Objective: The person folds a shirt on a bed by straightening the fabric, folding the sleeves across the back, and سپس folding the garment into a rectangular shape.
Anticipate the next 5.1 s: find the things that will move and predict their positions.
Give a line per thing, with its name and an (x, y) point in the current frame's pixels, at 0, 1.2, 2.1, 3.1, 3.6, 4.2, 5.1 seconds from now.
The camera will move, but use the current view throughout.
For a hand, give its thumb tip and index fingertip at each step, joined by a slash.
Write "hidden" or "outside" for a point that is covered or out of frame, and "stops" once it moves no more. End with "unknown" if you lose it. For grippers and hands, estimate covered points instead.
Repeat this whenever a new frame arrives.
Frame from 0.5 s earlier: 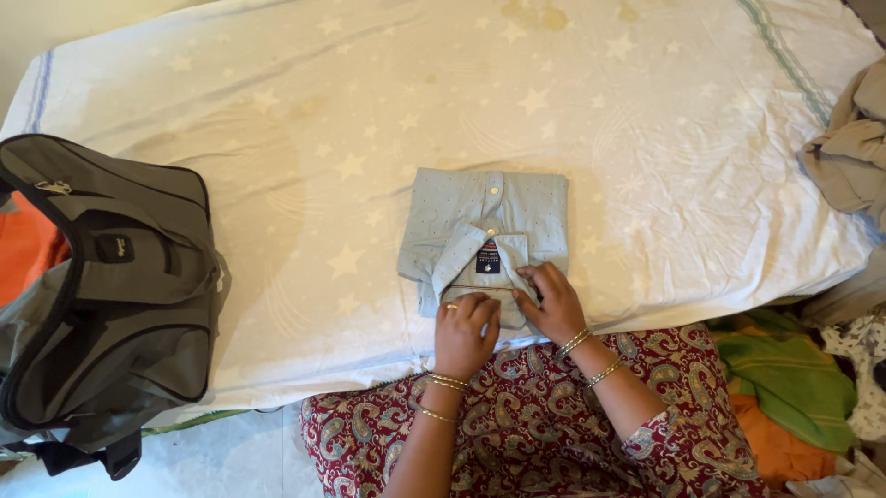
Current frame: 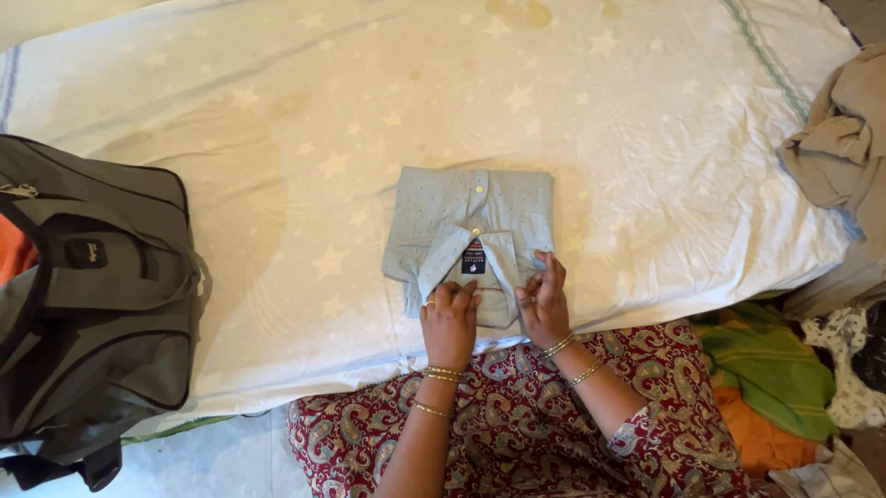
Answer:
left hand: (477, 297)/(473, 281) (474, 287)/(472, 286) (441, 281)/(444, 287) (402, 280)/(395, 282) (464, 292)/(463, 284) (460, 292)/(459, 291) (422, 303)/(421, 295)
right hand: (520, 287)/(550, 247) (501, 296)/(513, 258) (500, 295)/(511, 259) (499, 294)/(509, 261) (497, 295)/(509, 261) (499, 298)/(510, 263) (504, 305)/(511, 275)

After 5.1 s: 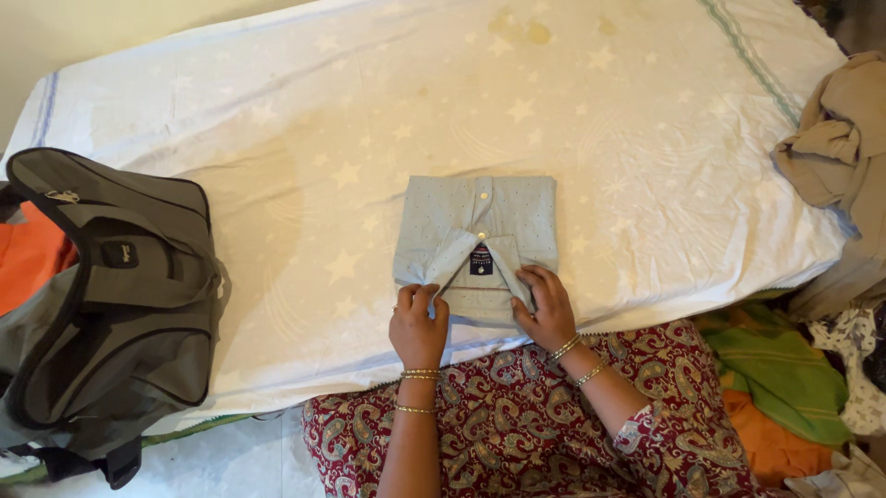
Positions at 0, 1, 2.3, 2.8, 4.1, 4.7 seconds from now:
light blue collared shirt: (478, 246) (477, 250) (477, 252) (486, 271) outside hidden
left hand: (436, 296)/(435, 289) (380, 258)/(389, 270) (411, 258)/(422, 253) (450, 299)/(454, 289) (18, 361)/(22, 374) (272, 253)/(229, 226)
right hand: (514, 300)/(521, 272) (573, 232)/(545, 234) (580, 203)/(520, 219) (571, 201)/(519, 221) (569, 202)/(527, 211) (549, 224)/(530, 213)

